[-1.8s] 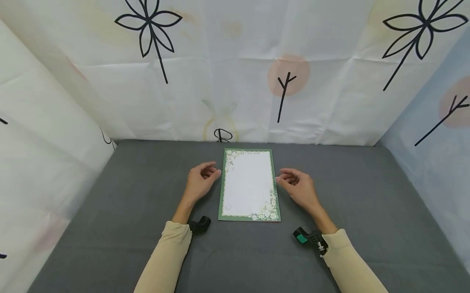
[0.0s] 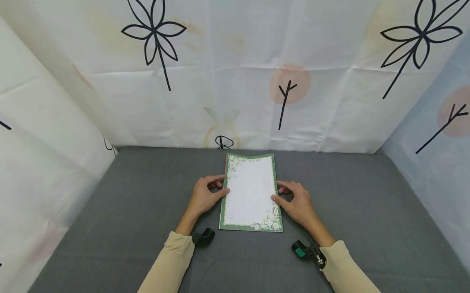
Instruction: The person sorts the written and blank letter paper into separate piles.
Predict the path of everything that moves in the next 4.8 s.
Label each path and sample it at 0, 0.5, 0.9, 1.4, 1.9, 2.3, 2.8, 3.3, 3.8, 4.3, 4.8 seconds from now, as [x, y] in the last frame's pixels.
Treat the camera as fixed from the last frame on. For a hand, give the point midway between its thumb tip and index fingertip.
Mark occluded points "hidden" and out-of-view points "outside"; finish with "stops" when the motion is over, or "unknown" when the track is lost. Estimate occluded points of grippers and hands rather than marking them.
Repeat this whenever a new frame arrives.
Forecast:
green-bordered letter paper: [251, 192] [252, 192] [252, 191] [251, 190] [252, 189] [249, 186] [235, 181] [204, 180] [192, 183] [191, 186] [191, 189]
left hand: [226, 184] [226, 184] [226, 185] [226, 185] [225, 182] [222, 179] [207, 175] [176, 173] [164, 176] [164, 179] [165, 184]
right hand: [274, 192] [274, 191] [275, 191] [275, 191] [276, 191] [274, 189] [260, 185] [229, 184] [215, 187] [212, 189] [213, 193]

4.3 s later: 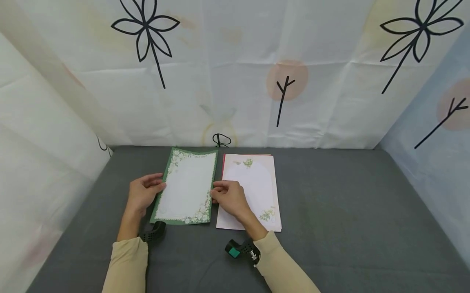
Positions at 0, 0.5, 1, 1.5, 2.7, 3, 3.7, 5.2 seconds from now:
pale pink floral letter paper: [249, 191] [249, 191] [249, 191] [249, 191] [249, 191] [248, 191] [248, 189] [266, 178]
left hand: [161, 179] [162, 184] [157, 184] [157, 181] [223, 175] [224, 176] [223, 173] [239, 170]
right hand: [210, 189] [211, 193] [205, 191] [211, 186] [274, 177] [272, 177] [272, 175] [293, 171]

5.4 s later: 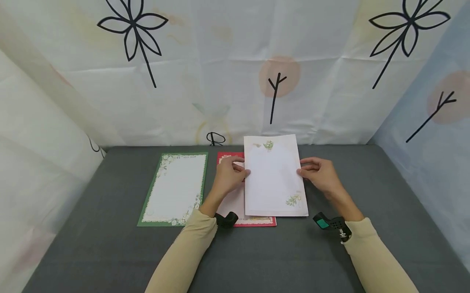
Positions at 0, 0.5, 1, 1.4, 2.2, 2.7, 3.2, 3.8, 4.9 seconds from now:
pale pink floral letter paper: [274, 175] [306, 180] [313, 183] stops
red-bordered letter paper: [244, 189] [244, 189] [244, 189] [244, 189] [244, 189] [243, 188] [243, 187] [242, 187] [242, 179]
left hand: [247, 167] [279, 170] [286, 175] [284, 175] [222, 172] [217, 180] [218, 179] [218, 177] [214, 172]
right hand: [299, 167] [330, 171] [338, 175] [337, 174] [273, 182] [266, 183] [267, 182] [266, 179] [268, 174]

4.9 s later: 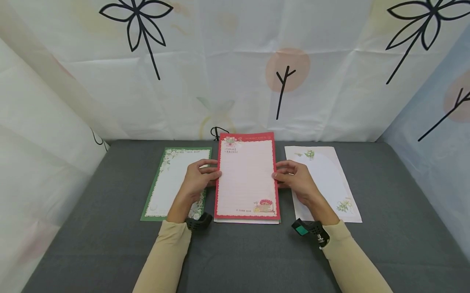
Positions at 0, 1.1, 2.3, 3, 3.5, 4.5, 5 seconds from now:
red-bordered letter paper: [247, 177] [187, 173] [179, 184] stops
left hand: [218, 169] [159, 166] [151, 172] [195, 166] [215, 174] [221, 177] [223, 174]
right hand: [273, 171] [211, 167] [208, 174] [253, 169] [275, 176] stops

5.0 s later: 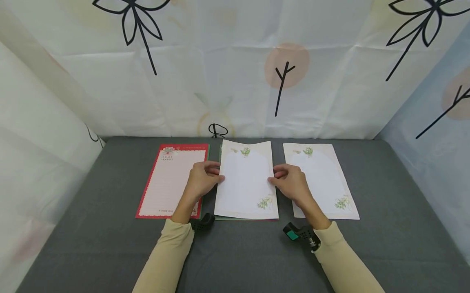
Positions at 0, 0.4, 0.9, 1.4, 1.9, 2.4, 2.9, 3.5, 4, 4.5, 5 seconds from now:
pale pink floral letter paper: [246, 180] [247, 178] [262, 169] [295, 166] [316, 172] [317, 178] stops
left hand: [221, 172] [223, 171] [234, 166] [266, 163] [287, 168] [290, 173] [291, 172] [267, 166] [223, 164] [219, 168] [221, 171]
right hand: [271, 175] [271, 173] [289, 165] [322, 163] [344, 167] [345, 173] [348, 173] [323, 168] [283, 170] [270, 170] [268, 172]

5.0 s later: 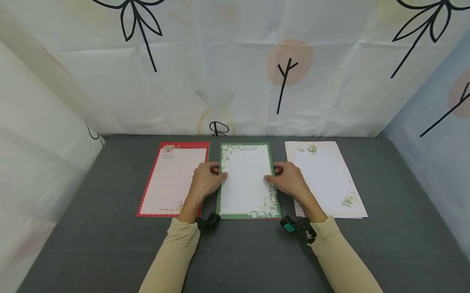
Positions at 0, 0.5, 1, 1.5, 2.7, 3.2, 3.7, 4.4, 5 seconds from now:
green-bordered letter paper: [248, 180] [248, 179] [249, 178] [246, 174] [183, 171] [178, 177] stops
left hand: [222, 169] [223, 168] [223, 168] [219, 165] [152, 162] [148, 168] [153, 164] [209, 162] [221, 172]
right hand: [269, 171] [270, 168] [273, 167] [270, 166] [206, 165] [200, 169] [207, 169] [260, 164] [273, 172]

